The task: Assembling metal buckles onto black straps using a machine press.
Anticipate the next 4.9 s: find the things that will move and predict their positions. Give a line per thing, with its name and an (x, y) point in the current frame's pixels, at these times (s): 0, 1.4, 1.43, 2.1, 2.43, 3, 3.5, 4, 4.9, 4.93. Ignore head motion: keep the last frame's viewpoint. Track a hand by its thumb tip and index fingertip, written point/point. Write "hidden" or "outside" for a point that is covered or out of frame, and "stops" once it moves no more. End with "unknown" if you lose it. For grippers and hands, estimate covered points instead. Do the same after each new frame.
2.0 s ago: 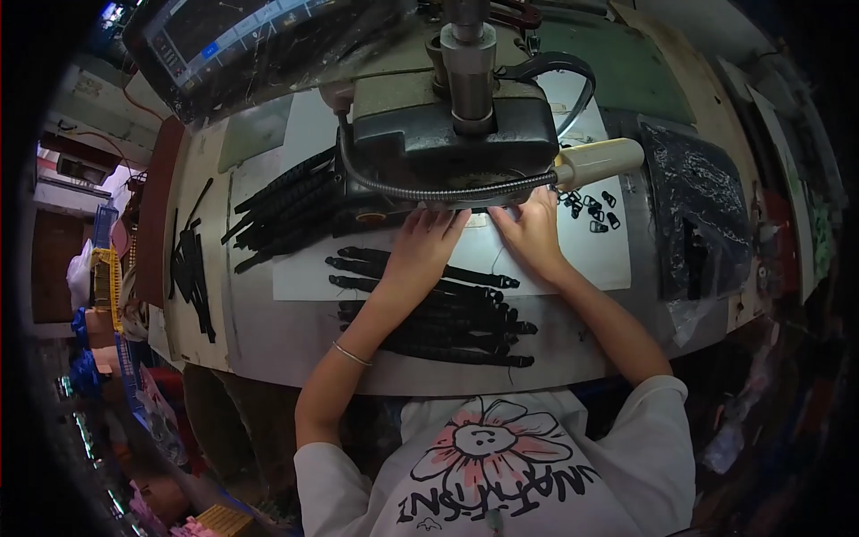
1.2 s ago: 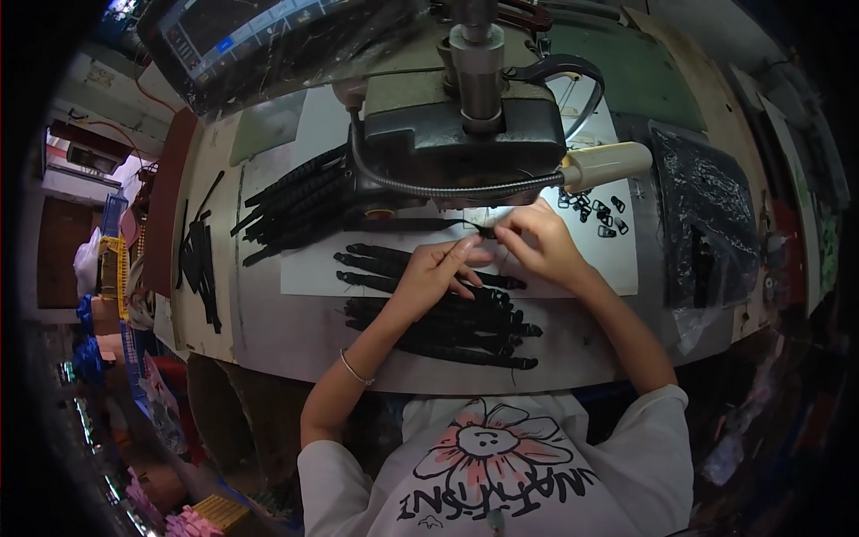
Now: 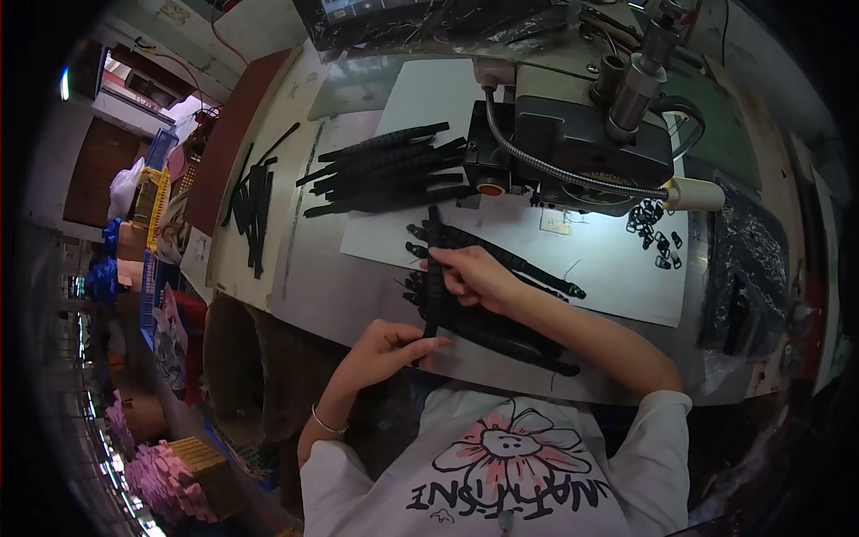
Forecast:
black fabric strap: (435, 273) (501, 241) (501, 241) (495, 238) (496, 237) (494, 234) (495, 230) (494, 232) (482, 216) (482, 215)
small black metal buckle: hidden hidden hidden hidden (627, 237) (576, 243) (578, 245) (569, 255) hidden hidden
left hand: (432, 340)/(430, 356) (565, 272)/(564, 256) (566, 270)/(563, 257) (563, 256)/(556, 251) (562, 255)/(555, 249) (561, 251)/(556, 242) (559, 250)/(555, 241) (560, 260)/(557, 241) (535, 227)/(539, 216) (535, 226)/(540, 214)
right hand: (432, 247)/(423, 269) (574, 267)/(578, 267) (578, 267)/(582, 266) (623, 235)/(625, 228) (626, 242)/(632, 230) (578, 252)/(588, 254) (576, 258)/(586, 257) (579, 259)/(574, 250) (575, 218)/(580, 219) (575, 217)/(581, 217)

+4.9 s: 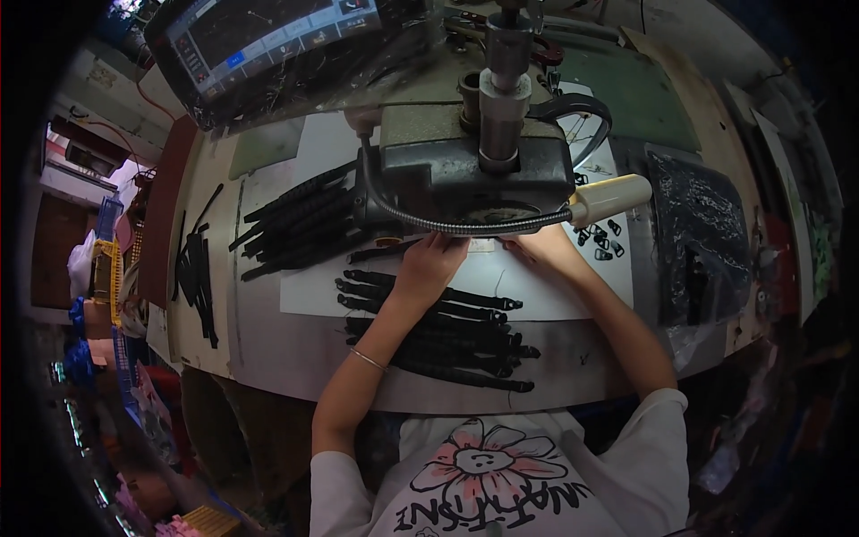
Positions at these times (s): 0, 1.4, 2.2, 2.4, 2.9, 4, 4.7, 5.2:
black fabric strap: (407, 247) (415, 240) (420, 240) (424, 238) (417, 240) (416, 257) (409, 275) (404, 288)
left hand: (462, 245)/(464, 234) (465, 243)/(473, 230) (452, 268)/(480, 237) (446, 269)/(475, 236) (448, 265)/(475, 233) (471, 256)/(471, 240) (456, 265)/(454, 258) (489, 300)/(494, 284)
right hand: (501, 227)/(508, 225) (505, 235)/(502, 223) (504, 240)/(498, 227) (504, 240)/(500, 226) (505, 236)/(499, 226) (500, 240)/(502, 239) (465, 270)/(478, 268) (509, 291)/(500, 269)

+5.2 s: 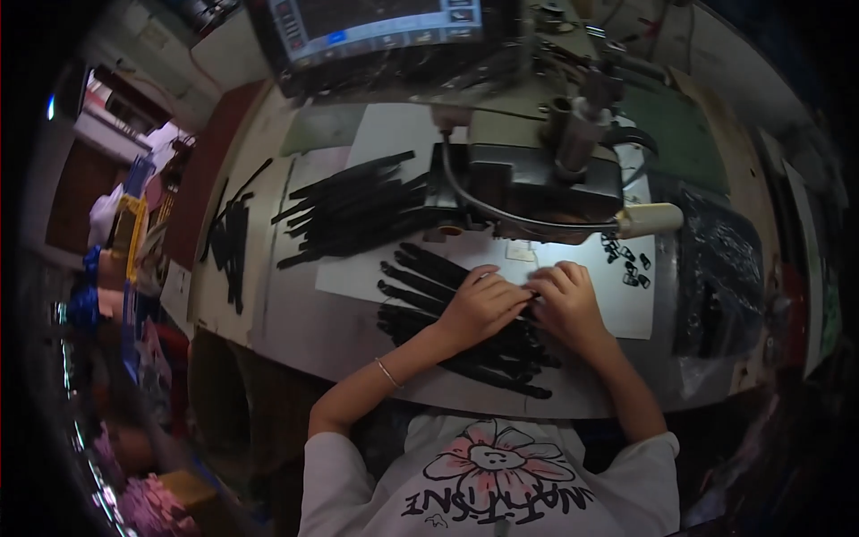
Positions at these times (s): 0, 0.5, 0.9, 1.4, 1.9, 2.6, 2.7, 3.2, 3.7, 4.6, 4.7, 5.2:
black fabric strap: (459, 274) (453, 287) (462, 290) (476, 287) stops
black fabric strap: hidden (354, 242) (359, 243) (380, 261) (451, 273) (466, 268) stops
small black metal buckle: hidden hidden hidden hidden (601, 263) (550, 286) (545, 291) (556, 282) (550, 277) (545, 279) (545, 277) (539, 284)
left hand: (518, 308)/(526, 293) (412, 272)/(412, 265) (437, 228)/(429, 215) (430, 244)/(431, 238) (519, 295)/(518, 284) (527, 292)/(541, 289) (523, 297)/(541, 294) (533, 290)/(528, 278) (531, 280)/(525, 276) (536, 283)/(532, 276) (537, 283)/(532, 279) (530, 292)/(537, 266)
right hand: (538, 302)/(533, 279) (529, 323)/(520, 303) (533, 314)/(529, 296) (567, 285)/(571, 283) (598, 266)/(610, 273) (566, 283)/(555, 264) (561, 283)/(549, 264) (559, 285)/(558, 286) (551, 285)/(560, 287) (544, 289)/(552, 290) (546, 287)/(554, 287) (544, 289)/(543, 286)

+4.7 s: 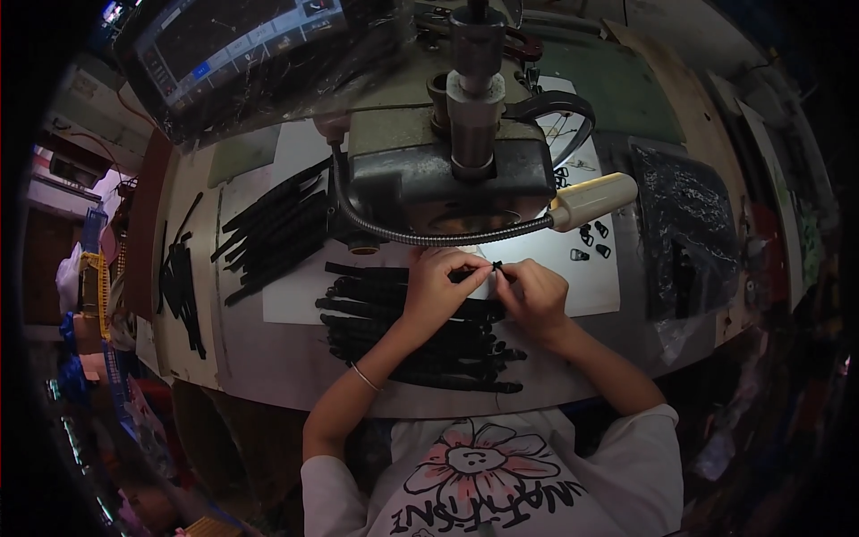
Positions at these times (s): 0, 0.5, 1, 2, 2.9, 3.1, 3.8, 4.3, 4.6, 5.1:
black fabric strap: (407, 274) (406, 272) (402, 273) (394, 271) (388, 255) (387, 256) (389, 240) (391, 240) (399, 237) hidden
small black metal buckle: (497, 266) (492, 274) (485, 280) (479, 275) (476, 230) (477, 229) (475, 229) (475, 234) hidden hidden
left hand: (488, 273)/(483, 269) (483, 285)/(486, 256) (479, 291)/(474, 275) (469, 279)/(464, 267) (446, 256)/(450, 240) (446, 249)/(451, 238) (437, 243)/(454, 230) (438, 253)/(466, 232) (439, 268)/(477, 240) (449, 269)/(471, 238)
right hand: (500, 275)/(508, 275) (498, 278)/(496, 275) (493, 285)/(493, 279) (486, 278)/(489, 270) (476, 227)/(484, 213) (479, 226)/(489, 224) (477, 224)/(494, 226) (484, 234)/(485, 228) stops

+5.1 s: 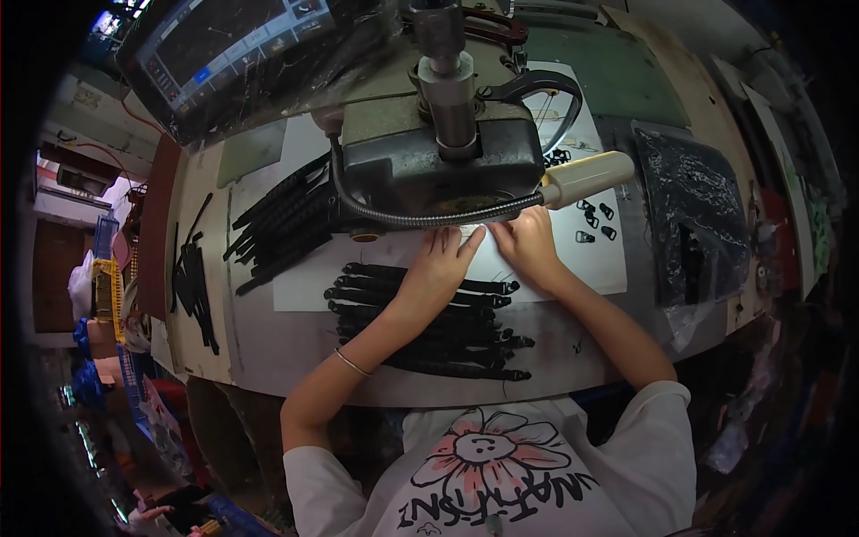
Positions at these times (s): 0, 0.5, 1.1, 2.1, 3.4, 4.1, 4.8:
black fabric strap: hidden hidden hidden (364, 311) (420, 255) (412, 256) (407, 254)
small black metal buckle: hidden hidden hidden (323, 331) (350, 252) (346, 254) (341, 255)
left hand: (455, 258)/(475, 227) (453, 261)/(475, 228) (404, 282)/(413, 265) (316, 333)/(323, 337) (494, 260)/(482, 250) (486, 256)/(482, 250) (487, 254)/(482, 251)
right hand: (492, 225)/(496, 216) (491, 228)/(494, 218) (496, 225)/(507, 218) (392, 294)/(399, 281) (510, 262)/(510, 256) (508, 255)/(518, 256) (500, 256)/(505, 258)

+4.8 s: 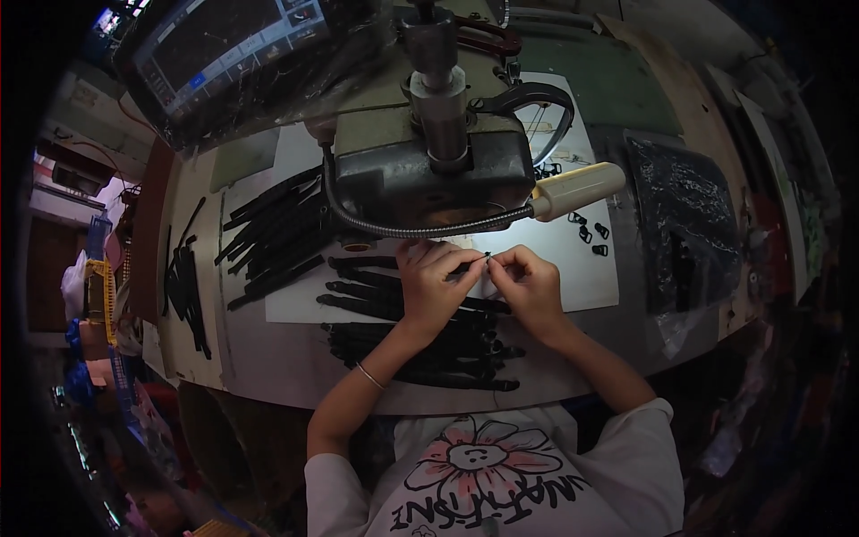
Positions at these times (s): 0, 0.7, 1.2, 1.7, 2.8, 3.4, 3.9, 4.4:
black fabric strap: (400, 262) (400, 258) (395, 256) (387, 237) (388, 238) (398, 239) (398, 242) (395, 247)
small black metal buckle: (487, 255) (482, 257) (472, 269) (477, 228) hidden hidden hidden hidden
left hand: (479, 263)/(474, 260) (470, 262)/(465, 252) (466, 279)/(457, 261) (441, 240)/(446, 229) (439, 244)/(455, 230) (436, 265)/(467, 232) (437, 265)/(468, 232) (428, 267)/(453, 234)
right hand: (492, 265)/(497, 267) (490, 266)/(492, 264) (479, 271)/(479, 270) (470, 221)/(473, 206) (478, 229)/(482, 223) (496, 212)/(492, 203) (500, 230)/(491, 218) (484, 256)/(481, 241)

